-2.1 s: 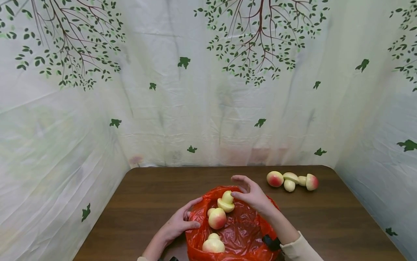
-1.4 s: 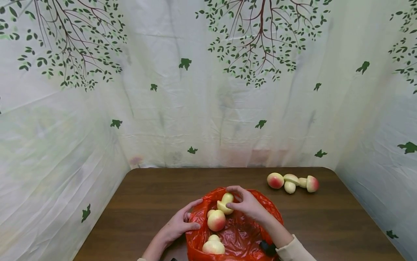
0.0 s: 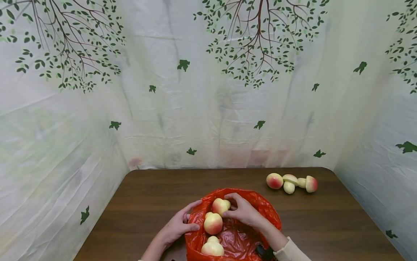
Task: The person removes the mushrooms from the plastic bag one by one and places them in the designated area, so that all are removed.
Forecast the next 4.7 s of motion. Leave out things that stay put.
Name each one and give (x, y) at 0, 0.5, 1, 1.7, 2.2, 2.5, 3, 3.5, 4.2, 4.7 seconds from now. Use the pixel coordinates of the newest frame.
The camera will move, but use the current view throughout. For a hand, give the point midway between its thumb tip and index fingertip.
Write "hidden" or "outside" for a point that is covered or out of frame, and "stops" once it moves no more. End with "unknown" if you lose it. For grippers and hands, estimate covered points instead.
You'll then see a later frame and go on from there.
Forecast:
cream and red toy mushroom: (221, 207) (221, 207) (224, 203) (239, 194) (258, 188) (268, 187) (278, 193) stops
right hand: (218, 205) (218, 204) (222, 200) (237, 192) (256, 186) (266, 185) (275, 192) stops

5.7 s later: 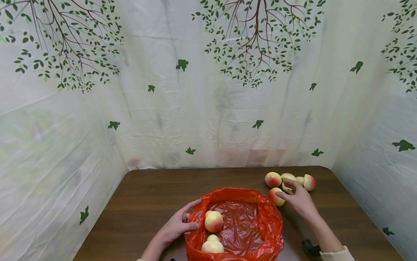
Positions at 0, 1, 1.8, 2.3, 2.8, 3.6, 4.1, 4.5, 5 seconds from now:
cream and red toy mushroom: (214, 221) (214, 221) (214, 221) (214, 221) (213, 221) (213, 221) (213, 221) (214, 220) (219, 210)
right hand: (274, 185) (252, 185) (226, 188) (212, 199) (204, 213) (204, 218) (204, 219) (206, 217) (211, 206)

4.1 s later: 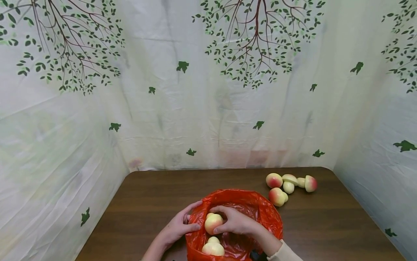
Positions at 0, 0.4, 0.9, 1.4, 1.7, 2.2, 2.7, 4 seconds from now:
cream and red toy mushroom: (214, 223) (215, 221) (220, 211) (229, 202) (242, 197) (260, 192) (281, 190) (297, 195)
right hand: (205, 221) (206, 218) (212, 208) (222, 199) (235, 193) (252, 188) (272, 185) (289, 192)

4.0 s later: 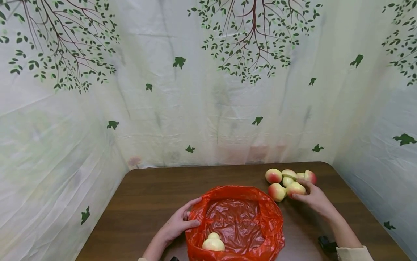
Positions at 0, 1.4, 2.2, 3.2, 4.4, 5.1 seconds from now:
right hand: (288, 188) (278, 179) (247, 189) (221, 211) (207, 233) (206, 242)

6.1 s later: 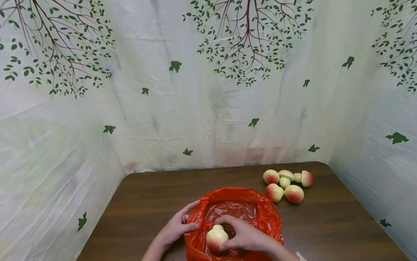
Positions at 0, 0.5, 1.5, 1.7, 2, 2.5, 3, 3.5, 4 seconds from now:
cream and red toy mushroom: (217, 239) (227, 221) (270, 181) (275, 179) (285, 176) (299, 174) (310, 177) (314, 184) (313, 189)
right hand: (210, 234) (220, 217) (265, 177) (270, 175) (279, 172) (294, 171) (306, 174) (310, 181) (309, 186)

